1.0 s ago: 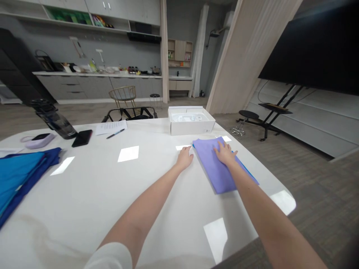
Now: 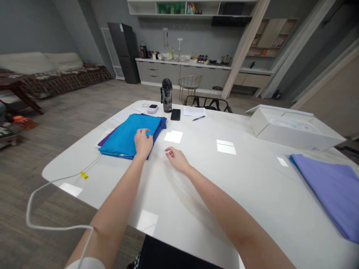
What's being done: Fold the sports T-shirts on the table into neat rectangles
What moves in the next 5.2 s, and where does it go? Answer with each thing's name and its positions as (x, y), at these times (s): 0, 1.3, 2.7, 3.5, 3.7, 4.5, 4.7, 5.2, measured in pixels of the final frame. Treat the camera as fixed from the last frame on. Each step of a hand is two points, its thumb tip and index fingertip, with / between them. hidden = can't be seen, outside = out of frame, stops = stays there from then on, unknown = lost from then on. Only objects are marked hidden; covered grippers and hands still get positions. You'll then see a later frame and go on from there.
bright blue sports T-shirt with white logos: (129, 135) (259, 172) (260, 200) (247, 195) (242, 197) (212, 180) (207, 180) (211, 176)
left hand: (149, 136)/(150, 131) (244, 182)/(243, 184) (260, 167)/(247, 158) (193, 145)/(188, 136) (205, 155)/(209, 148) (180, 137)/(181, 133) (182, 139)/(184, 138) (185, 142)/(184, 140)
right hand: (168, 154)/(166, 153) (238, 166)/(235, 163) (268, 163)/(261, 173) (224, 183)/(221, 175) (218, 186)/(215, 184) (200, 145)/(199, 144) (189, 143)/(190, 139) (221, 142)/(218, 141)

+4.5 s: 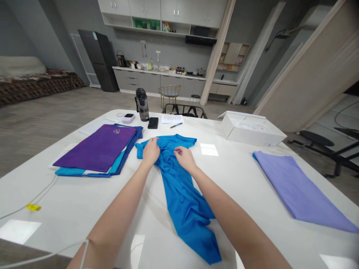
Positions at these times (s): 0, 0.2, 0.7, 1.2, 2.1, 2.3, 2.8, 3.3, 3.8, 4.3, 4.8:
bright blue sports T-shirt with white logos: (179, 187) (178, 188) (181, 183) (191, 175) (194, 174) (195, 173) (195, 173) (195, 167) (198, 170) (186, 182) (188, 190)
left hand: (155, 145)/(156, 141) (158, 147)/(160, 146) (161, 149)/(161, 147) (166, 152)/(161, 146) (182, 143)/(177, 138) (183, 141)/(178, 136) (183, 140)/(179, 136) (184, 144)/(187, 143) (201, 192)/(207, 194) (143, 215)/(154, 218) (177, 235)/(174, 225)
right hand: (175, 151)/(175, 150) (165, 150)/(166, 146) (194, 146)/(192, 145) (248, 167)/(245, 164) (208, 145)/(211, 141) (208, 142)/(211, 138) (206, 145)/(206, 143) (207, 178)/(213, 177) (209, 193)/(214, 193) (201, 214)/(197, 207) (240, 239)/(233, 239)

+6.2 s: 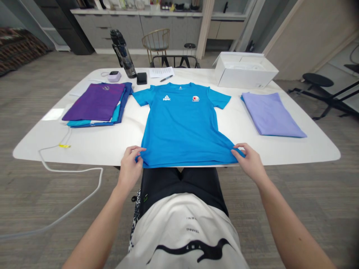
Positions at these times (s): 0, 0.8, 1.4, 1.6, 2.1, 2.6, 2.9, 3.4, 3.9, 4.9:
bright blue sports T-shirt with white logos: (182, 124) (185, 129) (184, 131) (183, 130) (184, 127) (183, 125) (184, 125) (185, 126) (185, 125) (187, 121)
left hand: (140, 157)/(147, 150) (177, 114)/(173, 109) (151, 95)/(150, 92) (152, 96)/(149, 93) (156, 93)/(152, 89) (163, 90)/(159, 88) (164, 89)/(159, 87) unknown
right hand: (230, 151)/(232, 149) (196, 117)/(197, 112) (209, 93)/(210, 93) (210, 94)/(213, 93) (210, 91)/(215, 89) (196, 90)/(201, 87) (196, 88)/(201, 86) (204, 90)/(208, 87) (203, 89)/(207, 87) (227, 92)/(229, 92)

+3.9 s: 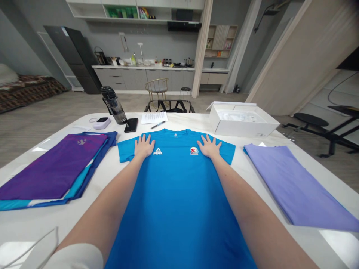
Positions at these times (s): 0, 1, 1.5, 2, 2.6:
bright blue sports T-shirt with white logos: (177, 185) (180, 178) (182, 177) (177, 174) (167, 183)
left hand: (154, 140)/(150, 135) (191, 132)/(192, 130) (190, 131)/(190, 130) (183, 123)/(183, 122) (172, 148)/(165, 150)
right hand: (198, 140)/(202, 136) (225, 144)/(228, 142) (229, 143)/(230, 145) (195, 138)/(199, 143) (183, 131)/(181, 126)

